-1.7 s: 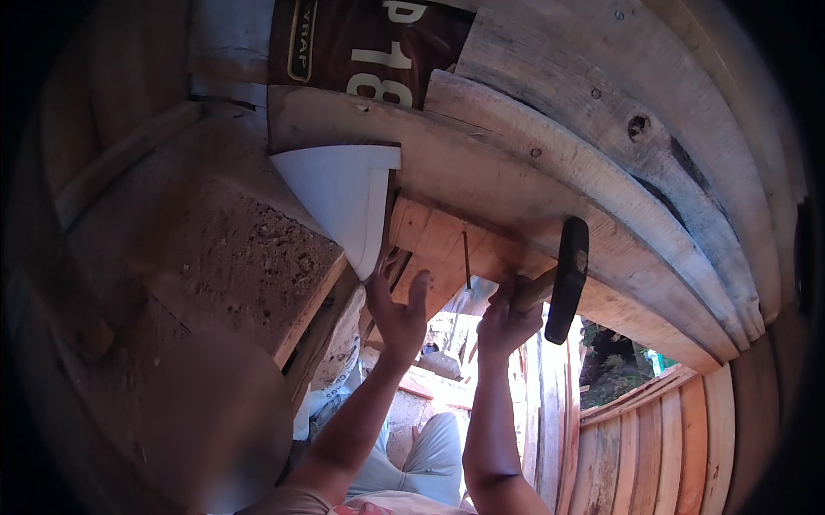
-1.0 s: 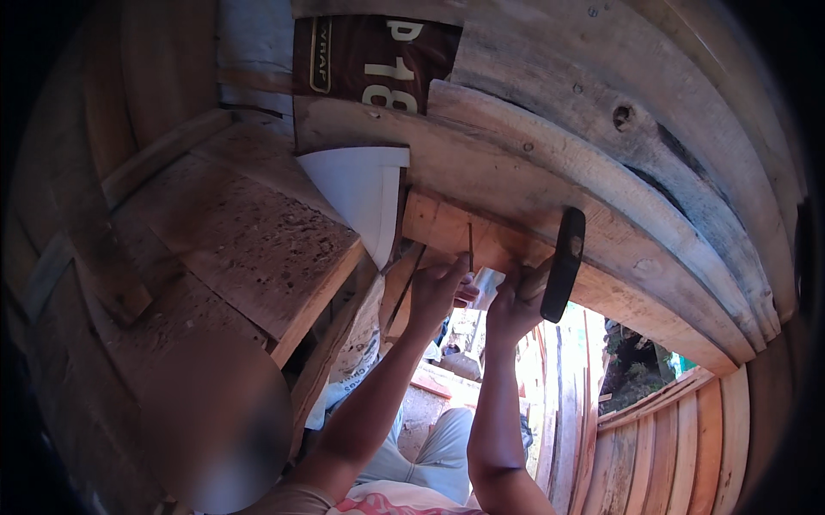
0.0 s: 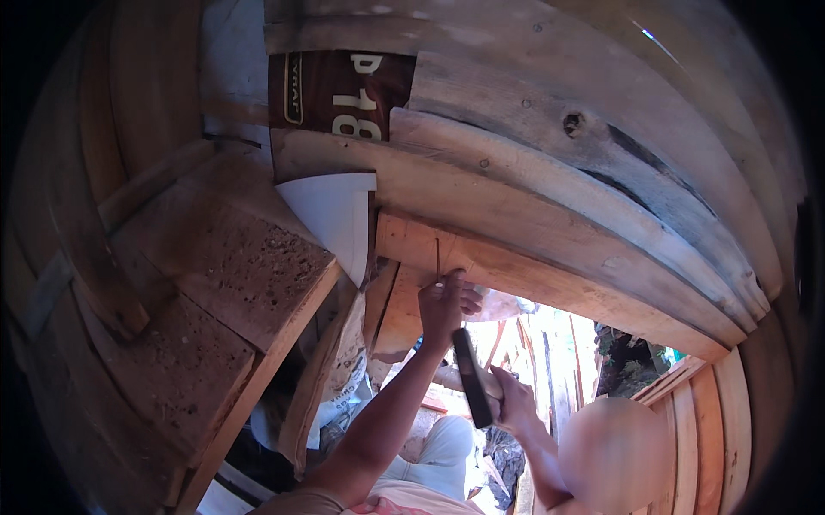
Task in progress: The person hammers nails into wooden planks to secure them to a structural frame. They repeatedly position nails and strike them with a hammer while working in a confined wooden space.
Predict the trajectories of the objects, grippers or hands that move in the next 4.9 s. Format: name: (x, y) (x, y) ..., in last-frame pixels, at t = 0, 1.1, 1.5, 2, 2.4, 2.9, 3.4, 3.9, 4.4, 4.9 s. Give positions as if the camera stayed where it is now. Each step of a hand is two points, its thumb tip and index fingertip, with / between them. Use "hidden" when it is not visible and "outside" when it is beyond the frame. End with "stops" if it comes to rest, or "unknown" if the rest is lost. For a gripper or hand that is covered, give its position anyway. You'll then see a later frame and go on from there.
hammer with dark head and wooden handle: (473, 379) (473, 390) (463, 431) (455, 438) (465, 421) (463, 423) (446, 451) (444, 450) (439, 461) (424, 492)
right hand: (485, 396)/(493, 371) (480, 374)/(496, 363) (481, 394)/(494, 388) (470, 400)/(491, 387) (475, 384)/(494, 379) (480, 388)/(494, 383) (465, 402)/(478, 397) (479, 400)/(491, 392) (477, 399)/(493, 393) (475, 407)/(491, 399)

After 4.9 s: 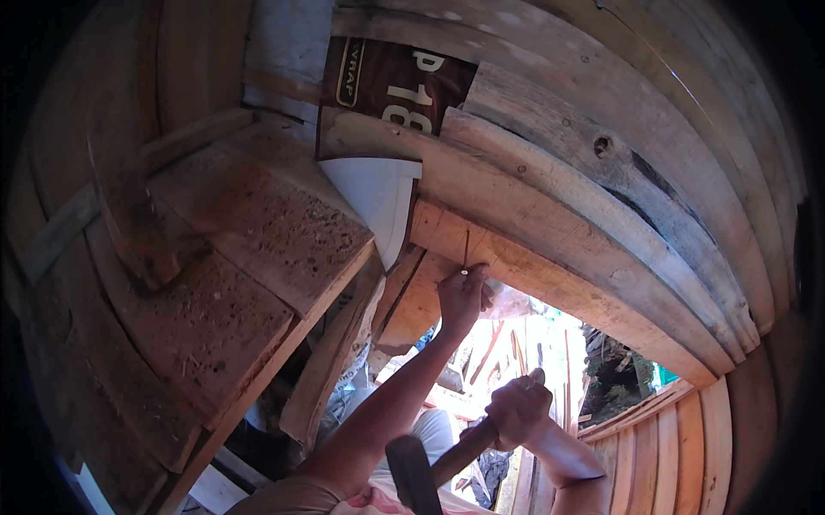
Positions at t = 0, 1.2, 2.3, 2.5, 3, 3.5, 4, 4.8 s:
hammer with dark head and wooden handle: (425, 476) (412, 435) (417, 471) (465, 354) (468, 352) (564, 321) (506, 341) (535, 382)
left hand: (483, 267)/(489, 277) (481, 271)/(487, 273) (485, 270)/(490, 278) (481, 273)/(487, 282) (483, 270)/(487, 274) (476, 274)/(482, 278) (460, 293)/(462, 293) (483, 315)/(473, 309)
right hand: (482, 396)/(497, 389) (467, 398)/(482, 391) (476, 414)/(486, 403) (494, 355)/(511, 355) (491, 352)/(506, 345) (545, 301)/(548, 299) (517, 308)/(526, 299) (566, 349)/(564, 338)

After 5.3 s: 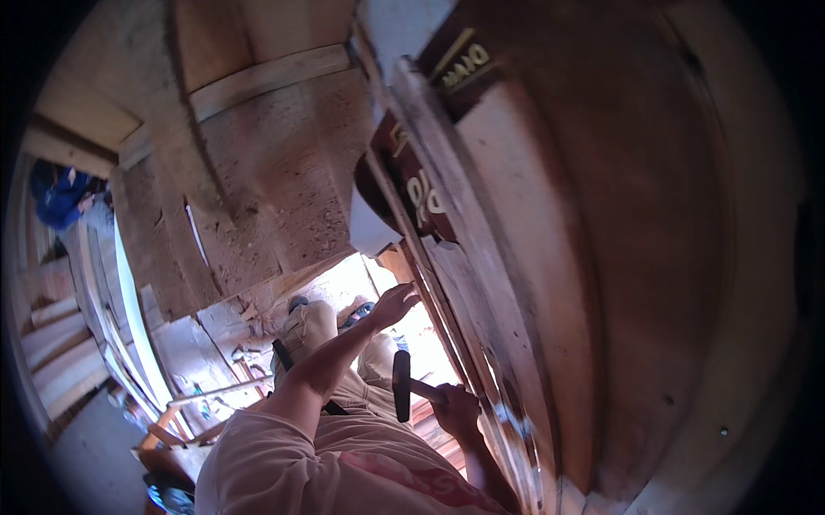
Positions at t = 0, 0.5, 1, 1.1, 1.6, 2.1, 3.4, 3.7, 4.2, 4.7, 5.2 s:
hammer with dark head and wooden handle: (409, 386) (351, 335) (347, 299) (355, 289) (369, 284) hidden (309, 325) (313, 332) (315, 339) (305, 332) (359, 314)
left hand: (420, 299)/(417, 285) (438, 297)/(436, 291) (442, 283)/(445, 281) (448, 279)/(451, 278) (450, 287)/(451, 280) (451, 307)/(446, 295) (442, 299)/(427, 279) (447, 308)/(429, 284) (437, 296)/(422, 277) (462, 294)/(442, 272) (451, 295)/(433, 274)
right hand: (433, 395)/(437, 394) (378, 359)/(386, 351) (364, 297)/(366, 291) (368, 288)/(370, 282) (376, 267)/(379, 260) (390, 278)/(394, 271) (329, 331)/(326, 320) (343, 339)/(344, 327) (347, 351)/(348, 336) (337, 322)/(311, 317) (367, 283)/(351, 298)

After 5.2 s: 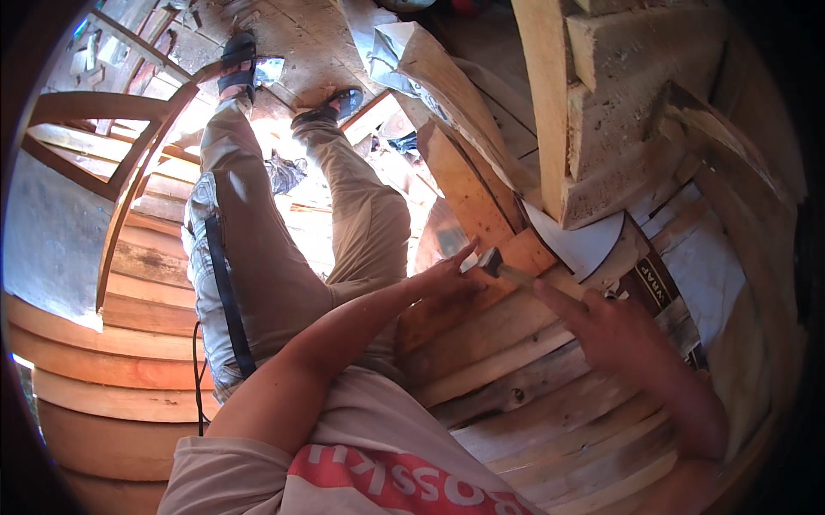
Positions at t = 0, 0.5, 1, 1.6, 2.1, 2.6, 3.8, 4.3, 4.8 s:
hammer with dark head and wooden handle: (505, 270) (493, 255) (487, 253) (488, 270) (522, 265) (526, 249) (524, 269) (523, 226) (520, 231)
left hand: (484, 285)/(475, 237) (485, 286)/(477, 236) (481, 285)/(478, 237) (480, 287)/(477, 237) (484, 284)/(476, 235) (482, 281)/(472, 235) (483, 283)/(475, 236) (483, 283)/(480, 234) (480, 252)/(473, 233)
right hand: (594, 327)/(551, 284) (583, 321)/(544, 278) (579, 323)/(535, 276) (573, 324)/(537, 285) (580, 318)/(550, 277) (584, 311)/(556, 268) (581, 327)/(562, 275) (586, 321)/(563, 264) (559, 314)/(550, 256)

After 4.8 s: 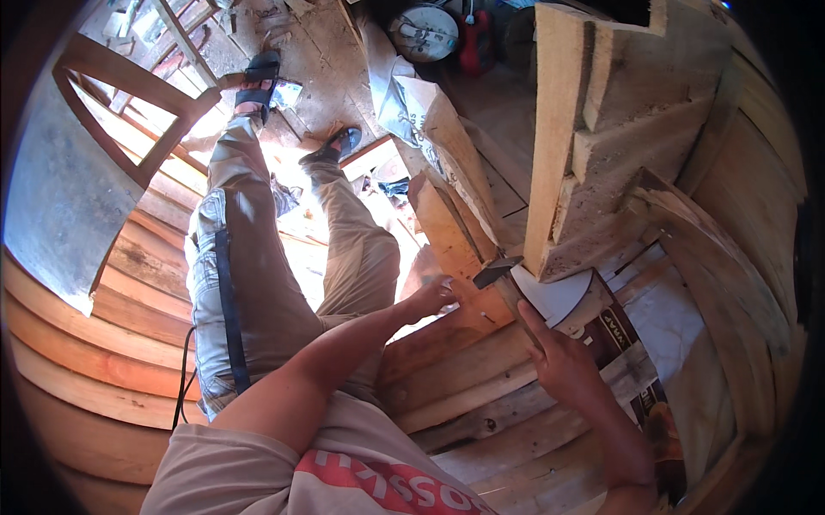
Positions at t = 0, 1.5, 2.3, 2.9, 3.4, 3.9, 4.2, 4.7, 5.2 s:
hammer with dark head and wooden handle: (504, 282) (511, 259) (508, 264) (500, 270) (483, 270) (466, 276) (459, 281) (459, 271) (461, 265)
left hand: (459, 298)/(453, 281) (430, 369)/(442, 328) (445, 279)/(442, 286) (459, 284)/(457, 290) (460, 295)/(459, 300) (465, 295)/(458, 296) (470, 290)/(466, 291) (463, 301)/(462, 300) (465, 301)/(466, 306)
right hand: (532, 352)/(528, 304) (534, 329)/(532, 281) (529, 322)/(532, 280) (521, 322)/(530, 297) (511, 322)/(506, 284) (501, 321)/(505, 305) (495, 322)/(499, 304) (489, 321)/(498, 304) (486, 319)/(498, 302)

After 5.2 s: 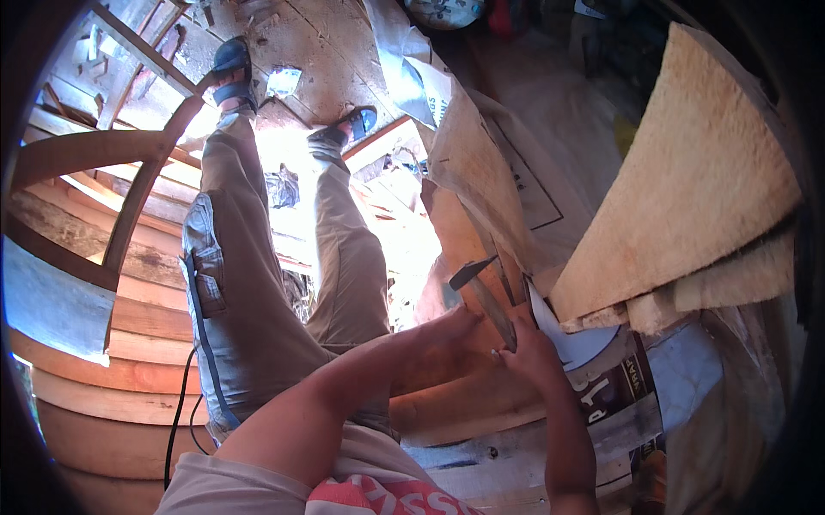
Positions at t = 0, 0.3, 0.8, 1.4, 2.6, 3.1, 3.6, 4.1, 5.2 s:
hammer with dark head and wooden handle: (481, 286) (487, 281) (488, 295) (493, 292) (501, 341) (491, 347) (489, 353) (497, 356) (503, 361)
left hand: (486, 312)/(487, 315) (483, 312)/(480, 315) (484, 317)/(483, 323) (482, 317)/(475, 323) (439, 380)/(463, 358) (367, 370)/(370, 343) (150, 377)/(147, 361) (356, 392)/(375, 360) (433, 397)/(461, 354)
right hand: (502, 349)/(517, 330) (505, 348)/(519, 327) (508, 355)/(522, 335) (505, 356)/(523, 329) (545, 413)/(558, 376) (542, 407)/(548, 375) (540, 418)/(549, 384) (548, 418)/(556, 385) (540, 427)/(558, 405)

